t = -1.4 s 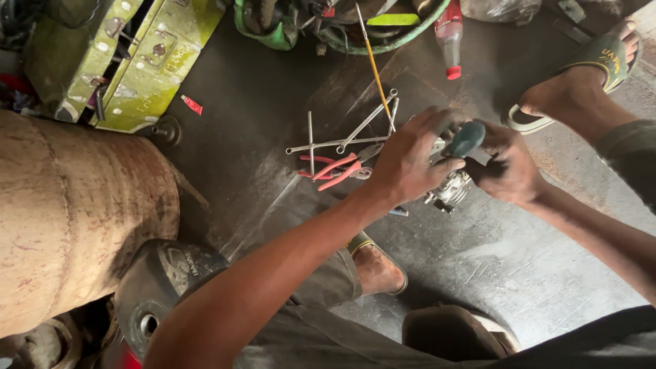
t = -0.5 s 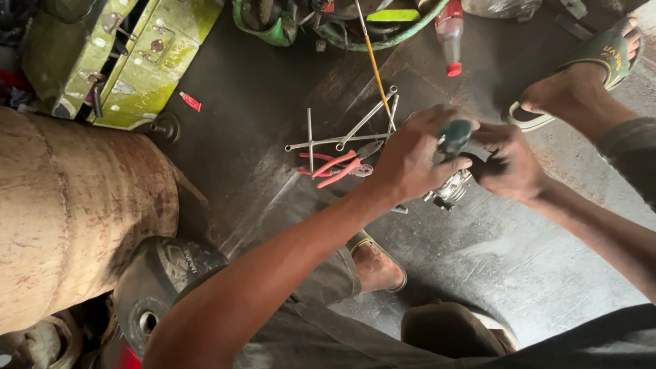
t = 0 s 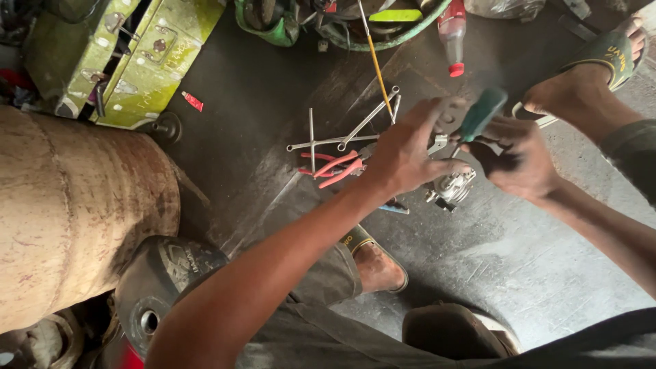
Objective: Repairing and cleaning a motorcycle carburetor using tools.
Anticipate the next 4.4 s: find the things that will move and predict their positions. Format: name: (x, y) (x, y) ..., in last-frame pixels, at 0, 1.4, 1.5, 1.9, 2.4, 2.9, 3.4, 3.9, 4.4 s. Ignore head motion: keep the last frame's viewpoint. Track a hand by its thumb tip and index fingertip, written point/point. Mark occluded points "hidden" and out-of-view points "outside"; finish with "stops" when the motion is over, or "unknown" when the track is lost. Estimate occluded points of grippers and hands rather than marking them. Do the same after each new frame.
green-handled screwdriver: (469, 131) (449, 168) (447, 168) (437, 177) (471, 174) (468, 179) (467, 186) (473, 191) (459, 190)
metal carburetor body: (451, 187) (451, 187) (451, 187) (451, 187) (451, 187) (451, 187) (451, 187) (464, 188) (460, 185)
left hand: (470, 170)/(463, 102) (428, 190)/(442, 144) (442, 191)/(456, 138) (441, 203)/(445, 169) (454, 185)/(452, 173) (450, 186)/(455, 179) (426, 205)/(428, 157) (472, 210)/(457, 164) (471, 209)/(455, 166)
right hand: (468, 149)/(460, 141) (446, 183)/(439, 174) (442, 182)/(436, 174) (437, 214)/(442, 169) (451, 193)/(462, 171) (445, 200)/(454, 181) (440, 201)/(456, 181) (484, 159)/(476, 183) (485, 169)/(493, 201)

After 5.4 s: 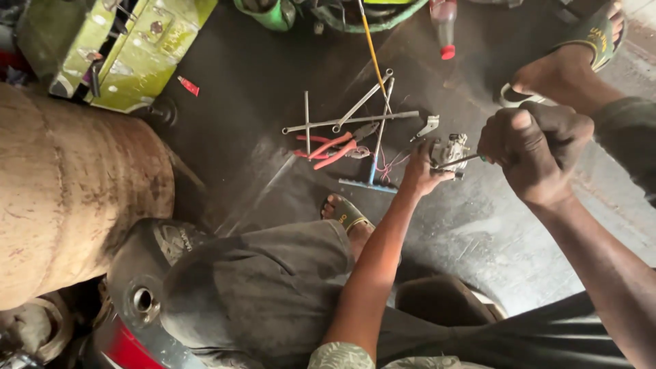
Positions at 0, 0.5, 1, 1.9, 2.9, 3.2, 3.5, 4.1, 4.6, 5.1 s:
green-handled screwdriver: (478, 156) (466, 152) (465, 151) (463, 144) (445, 142) (451, 147) (453, 157) (453, 158) (464, 167) (457, 170)
metal carburetor body: (450, 155) (451, 156) (449, 157) (448, 166) (447, 173) stops
left hand: (454, 178)/(434, 140) (455, 181)/(436, 140) (455, 180)/(434, 139) (453, 184)/(432, 135) (443, 160)/(447, 135) (447, 163)/(442, 142) (447, 171)/(449, 148) (449, 174)/(447, 153) (449, 177)/(449, 157) (452, 182)/(450, 156)
right hand: (523, 116)/(518, 157) (507, 114)/(507, 153) (510, 107)/(505, 151) (457, 161)/(463, 126) (455, 169)/(455, 119) (446, 171)/(444, 145) (446, 176)/(443, 162) (444, 178)/(441, 166) (448, 176)/(444, 157) (455, 177)/(448, 175)

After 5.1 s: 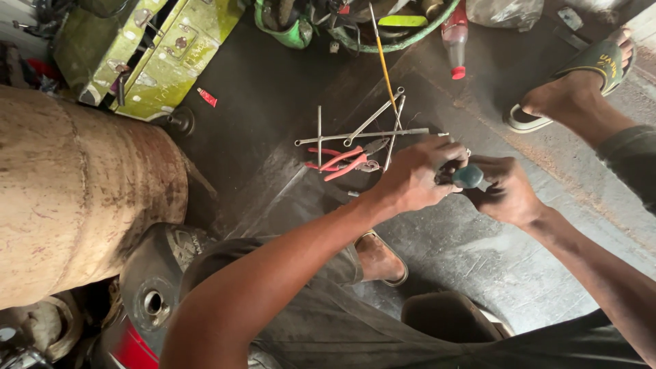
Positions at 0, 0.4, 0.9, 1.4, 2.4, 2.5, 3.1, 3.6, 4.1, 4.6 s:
green-handled screwdriver: (465, 177) (468, 181) (464, 185) (467, 184) (462, 180) (465, 180) (459, 177) (453, 179) (455, 171) (438, 164)
left hand: (460, 188)/(459, 162) (460, 192)/(460, 165) (460, 188)/(463, 169) (462, 190)/(465, 168) (462, 191)/(466, 167) (460, 188)/(466, 167) (455, 185)/(463, 163) (488, 48)/outside (459, 55)/(439, 5) (395, 131)/(390, 120)
right hand: (463, 184)/(456, 182) (463, 187)/(455, 184) (463, 189)/(454, 182) (466, 183)/(456, 183) (460, 190)/(451, 181) (459, 187)/(451, 182) (462, 187)/(452, 177) (464, 193)/(447, 178) (457, 183)/(446, 171) (442, 172)/(429, 164)

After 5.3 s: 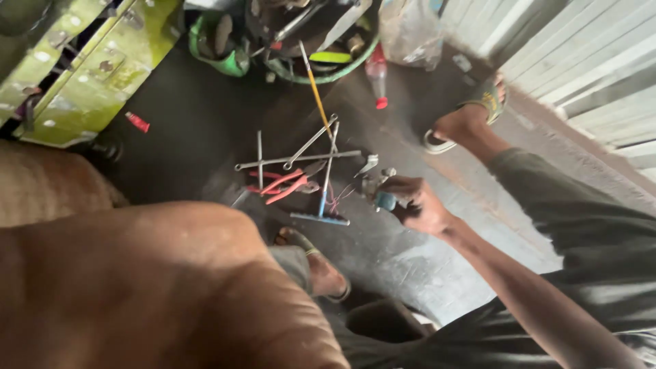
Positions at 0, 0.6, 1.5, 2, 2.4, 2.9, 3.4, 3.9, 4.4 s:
green-handled screwdriver: (384, 201) (390, 201) (401, 199) (410, 187) (434, 178) (458, 160) (445, 162) (433, 168) (433, 169)
left hand: (381, 112)/(385, 99) (374, 190)/(397, 171) (393, 213)/(403, 190) (359, 194)/(369, 171) (352, 197)/(368, 176) (396, 187)/(397, 179) (364, 178)/(371, 180) (384, 182)/(387, 184) (382, 185)/(388, 184)
right hand: (397, 211)/(378, 198) (401, 208)/(384, 192) (399, 209)/(390, 201) (400, 200)/(397, 194) (426, 192)/(420, 184) (436, 174)/(437, 167) (430, 175)/(428, 166) (422, 179)/(420, 172) (420, 182)/(417, 174)

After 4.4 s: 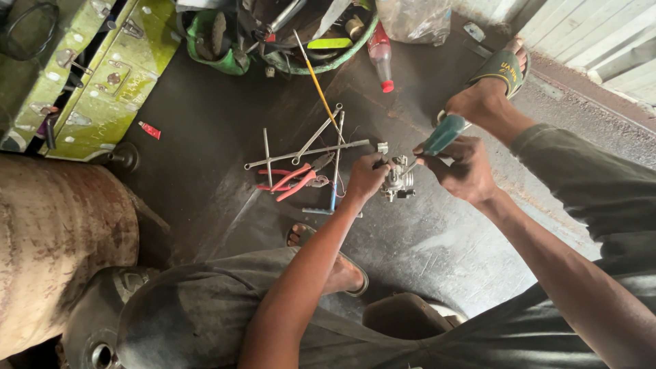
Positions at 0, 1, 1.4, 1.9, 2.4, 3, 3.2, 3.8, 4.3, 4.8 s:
green-handled screwdriver: (434, 145) (417, 153) (415, 157) (416, 153) (422, 148) (426, 146) (430, 143) (456, 122) (424, 139) (410, 142)
left hand: (387, 167)/(392, 166) (376, 164)/(380, 163) (376, 166)/(379, 161) (387, 170)/(394, 166) (405, 177)/(404, 162) (401, 175)/(399, 166) (401, 176)/(402, 168) (401, 159)/(391, 158) (366, 165)/(373, 164) (387, 164)/(388, 154)
right hand: (420, 159)/(416, 151) (411, 167)/(410, 155) (411, 170)/(411, 159) (415, 165)/(414, 154) (414, 164)/(412, 152) (416, 161)/(418, 150) (422, 157)/(423, 147) (440, 137)/(443, 126) (412, 151)/(413, 144) (403, 152)/(401, 145)

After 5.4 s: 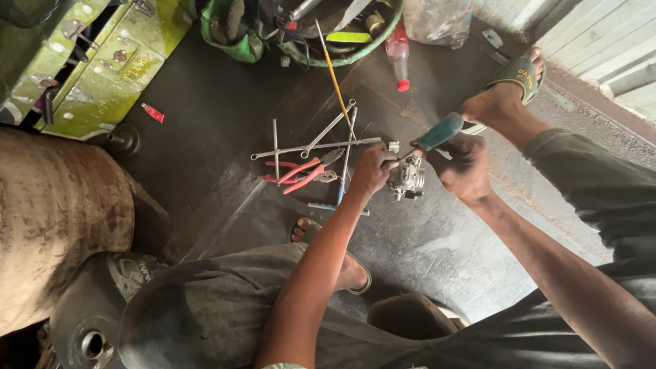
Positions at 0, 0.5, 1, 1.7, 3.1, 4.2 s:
green-handled screwdriver: (425, 142) (419, 141) (417, 139) (417, 142) (476, 103) (454, 183)
left hand: (397, 163)/(400, 156) (395, 163)/(401, 157) (388, 160)/(394, 156) (391, 167)/(401, 161) (395, 166)/(402, 162) (365, 169)/(373, 162)
right hand: (419, 151)/(418, 143) (415, 150)/(417, 141) (415, 152)/(410, 142) (413, 156)/(412, 145) (466, 115)/(469, 114) (458, 172)/(450, 162)

